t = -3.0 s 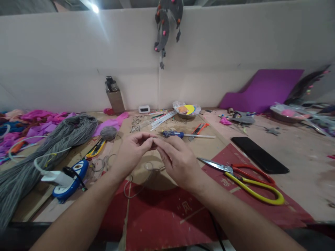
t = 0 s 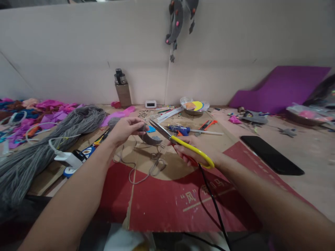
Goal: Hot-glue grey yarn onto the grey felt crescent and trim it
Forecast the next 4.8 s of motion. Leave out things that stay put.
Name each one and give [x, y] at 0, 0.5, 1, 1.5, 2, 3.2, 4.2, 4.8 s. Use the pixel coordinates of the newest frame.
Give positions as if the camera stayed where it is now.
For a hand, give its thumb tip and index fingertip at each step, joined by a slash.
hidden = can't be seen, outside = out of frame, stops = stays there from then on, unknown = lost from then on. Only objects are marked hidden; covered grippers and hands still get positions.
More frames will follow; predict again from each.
grey felt crescent: [147, 139] [149, 138] [150, 138] [149, 134] [149, 130] [147, 137] [152, 147] [145, 150]
scissors with red and yellow handles: [175, 141] [171, 143] [172, 142] [173, 142] [172, 142] [222, 154] [228, 153] [228, 153]
loose strand of grey yarn: [143, 166] [144, 168] [144, 167] [144, 166] [144, 166] [146, 167] [139, 174] [137, 174]
left hand: [146, 123]/[146, 126] [148, 125]/[147, 126] [148, 127]/[148, 126] [146, 128]/[149, 127] [146, 128]/[149, 127] [146, 123]/[150, 121] [161, 129]/[159, 127] [158, 125]/[156, 128]
right hand: [172, 146]/[167, 146] [170, 148]/[166, 149] [170, 147]/[166, 151] [172, 147]/[167, 151] [172, 149]/[168, 152] [217, 146]/[214, 148] [163, 128]/[163, 130] [166, 136]/[156, 127]

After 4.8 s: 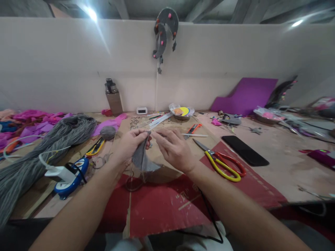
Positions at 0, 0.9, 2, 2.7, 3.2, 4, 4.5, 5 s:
grey felt crescent: [141, 158] [137, 149] [144, 146] [146, 156] [149, 153] [144, 150] [140, 148] [138, 146]
blue hot glue gun: [173, 136] [173, 136] [173, 136] hidden hidden [174, 137] [171, 133] [177, 126]
loose strand of grey yarn: [135, 181] [138, 180] [143, 176] [141, 177] stops
left hand: [152, 133]/[150, 135] [141, 126]/[140, 126] [148, 142]/[151, 138] [153, 137]/[153, 136] [155, 135]/[156, 133] [144, 128]/[143, 125] [141, 127]/[140, 124] [139, 127]/[139, 123]
right hand: [159, 142]/[151, 135] [141, 164]/[142, 168] [153, 136]/[154, 138] [153, 134]/[159, 136] [156, 134]/[160, 137] [174, 146]/[178, 141] [170, 134]/[171, 137] [171, 134]/[172, 131]

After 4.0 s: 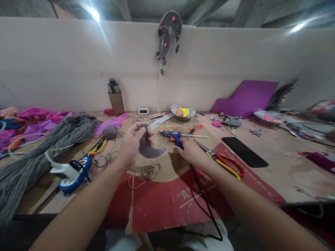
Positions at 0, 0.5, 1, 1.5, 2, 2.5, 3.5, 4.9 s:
grey felt crescent: [147, 149] [142, 147] stops
blue hot glue gun: [175, 137] [172, 133] [179, 126] [175, 127] [173, 130] [171, 133] [174, 130] [172, 134]
right hand: [175, 146]/[179, 142] [171, 134]/[172, 137] [173, 134]/[174, 131] [170, 138]/[166, 135] [168, 141]/[164, 138] [167, 143]/[162, 140] [169, 142]/[165, 138] [167, 145]/[164, 142]

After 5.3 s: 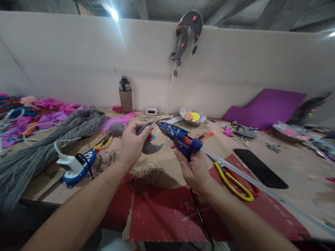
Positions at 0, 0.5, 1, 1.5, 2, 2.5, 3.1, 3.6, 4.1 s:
grey felt crescent: [148, 146] [148, 145] [149, 144] [146, 138] [143, 132] [142, 134] [143, 133] [146, 140] [141, 134]
left hand: [152, 126]/[150, 127] [152, 127]/[150, 127] [153, 126]/[149, 125] [150, 125]/[148, 124] [151, 128]/[150, 126] [149, 126]/[148, 124] [151, 128]/[150, 126] [151, 127]/[149, 124] [147, 131]/[152, 128]

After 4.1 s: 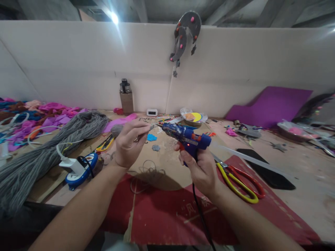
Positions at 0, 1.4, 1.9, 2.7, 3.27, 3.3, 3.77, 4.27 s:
right hand: [182, 151]/[178, 146] [182, 151]/[179, 152] [183, 150]/[180, 151] [183, 152]/[179, 152] [183, 153]/[177, 154] stops

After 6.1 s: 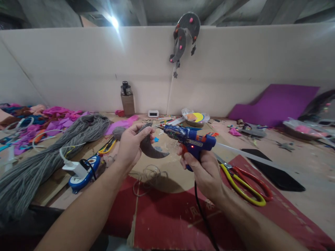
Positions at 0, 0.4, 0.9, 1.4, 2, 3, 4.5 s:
grey felt crescent: [149, 149] [152, 153] [150, 156] [149, 158] [148, 162] [144, 138] [144, 119]
blue hot glue gun: [192, 139] [191, 136] [192, 135] [190, 135] [189, 135] [199, 135] [198, 134]
left hand: [153, 128]/[150, 129] [157, 130]/[153, 131] [153, 130]/[153, 132] [153, 132]/[154, 132] [154, 133]/[153, 133] [150, 139]/[150, 134] [151, 119]/[146, 119]
right hand: [186, 152]/[180, 153] [184, 149]/[181, 153] [188, 148]/[186, 146] [189, 147]/[187, 145] [190, 147]/[188, 148] [196, 147]/[196, 144] [191, 143]/[190, 143]

